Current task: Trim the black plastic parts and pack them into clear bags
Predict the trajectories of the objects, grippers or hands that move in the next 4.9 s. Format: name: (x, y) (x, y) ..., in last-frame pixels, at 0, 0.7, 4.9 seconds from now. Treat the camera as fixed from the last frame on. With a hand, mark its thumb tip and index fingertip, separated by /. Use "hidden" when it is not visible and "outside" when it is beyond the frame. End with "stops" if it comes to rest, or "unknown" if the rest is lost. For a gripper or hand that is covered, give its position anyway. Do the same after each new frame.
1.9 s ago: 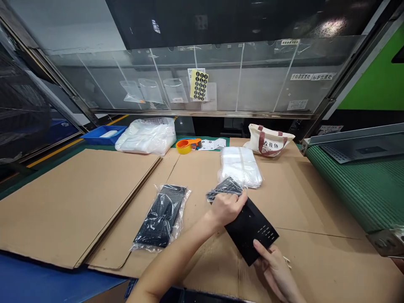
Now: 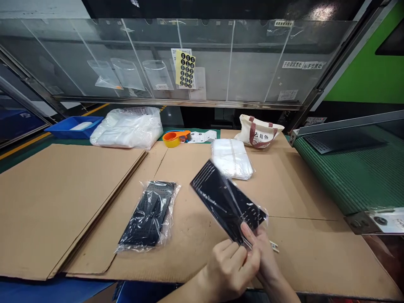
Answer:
black vented plastic panel: (227, 202) (193, 215) (188, 206)
clear plastic bag: (229, 203) (193, 216) (188, 207)
left hand: (253, 261)/(261, 250) (176, 249)/(173, 256) (214, 224)/(214, 220)
right hand: (242, 222)/(240, 217) (190, 252)/(177, 246) (242, 245)/(239, 238)

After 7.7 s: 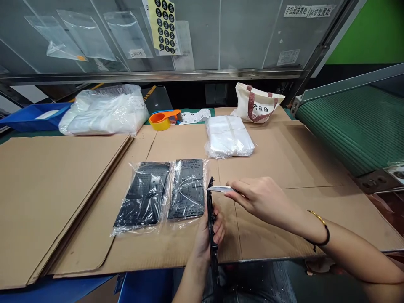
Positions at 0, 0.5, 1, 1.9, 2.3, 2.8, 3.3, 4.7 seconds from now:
black vented plastic panel: (212, 236) (211, 235) (211, 235) (225, 231) (219, 205) (243, 227) (252, 217) (255, 189)
silver utility knife: (225, 189) (224, 188) (224, 190) (249, 200) hidden hidden hidden (256, 211)
left hand: (209, 205)/(216, 214) (210, 206)/(215, 215) (210, 207)/(216, 215) (210, 203)/(211, 200) (217, 220)/(211, 218) (186, 237)/(201, 227) (186, 224)/(205, 209) (188, 210)/(190, 183)
right hand: (227, 194)/(234, 193) (227, 193)/(233, 193) (227, 195)/(234, 196) (252, 203)/(244, 197) (277, 199)/(251, 202) (286, 205)/(273, 204) (307, 202)/(280, 204) (282, 198)/(274, 193)

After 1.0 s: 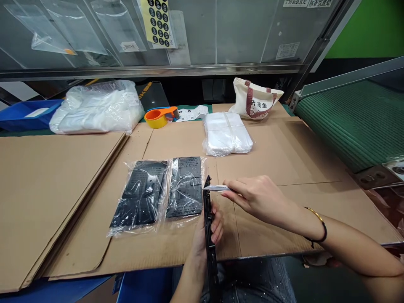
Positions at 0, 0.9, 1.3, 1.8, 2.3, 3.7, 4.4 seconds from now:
black vented plastic panel: (210, 234) (223, 229) (217, 204) (242, 226) (250, 216) (253, 186) (270, 148)
silver utility knife: (222, 189) (247, 198) hidden hidden hidden (255, 208) (255, 208)
left hand: (208, 206)/(214, 214) (208, 201)/(209, 198) (215, 219)/(209, 217) (182, 238)/(198, 227) (182, 225)/(203, 208) (184, 211)/(185, 183) (228, 146)/(233, 148)
right hand: (224, 194)/(232, 194) (250, 200)/(243, 194) (276, 196)/(250, 200) (284, 203)/(272, 202) (306, 200)/(279, 202) (280, 195)/(273, 190) (278, 169)/(273, 167)

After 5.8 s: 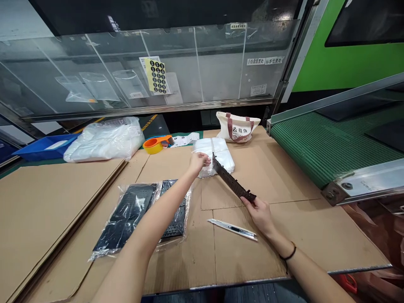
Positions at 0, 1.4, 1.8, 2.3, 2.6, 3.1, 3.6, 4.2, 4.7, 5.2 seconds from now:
black vented plastic panel: (234, 182) (235, 213) (233, 215) (220, 216) (212, 214) (228, 193) (196, 210) (193, 213) (199, 209) (164, 204)
clear plastic bag: (211, 158) (207, 180) (207, 185) (207, 197) (207, 206) (235, 196) (201, 212) (198, 214) (203, 214) (164, 207)
left hand: (211, 155)/(210, 156) (203, 185)/(210, 176) (200, 187)/(204, 183) (216, 202)/(221, 196) (236, 222)/(236, 208) (223, 254)/(226, 235) (200, 255)/(203, 258) (193, 260)/(201, 240) (178, 221)/(184, 212) (154, 195)/(156, 196)
right hand: (243, 199)/(243, 204) (247, 236)/(247, 233) (244, 234)/(245, 232) (228, 242)/(230, 237) (225, 240)/(226, 238) (230, 231)/(229, 213) (221, 241)/(204, 228) (222, 240)/(208, 232) (215, 248)/(228, 216) (222, 242)/(223, 222)

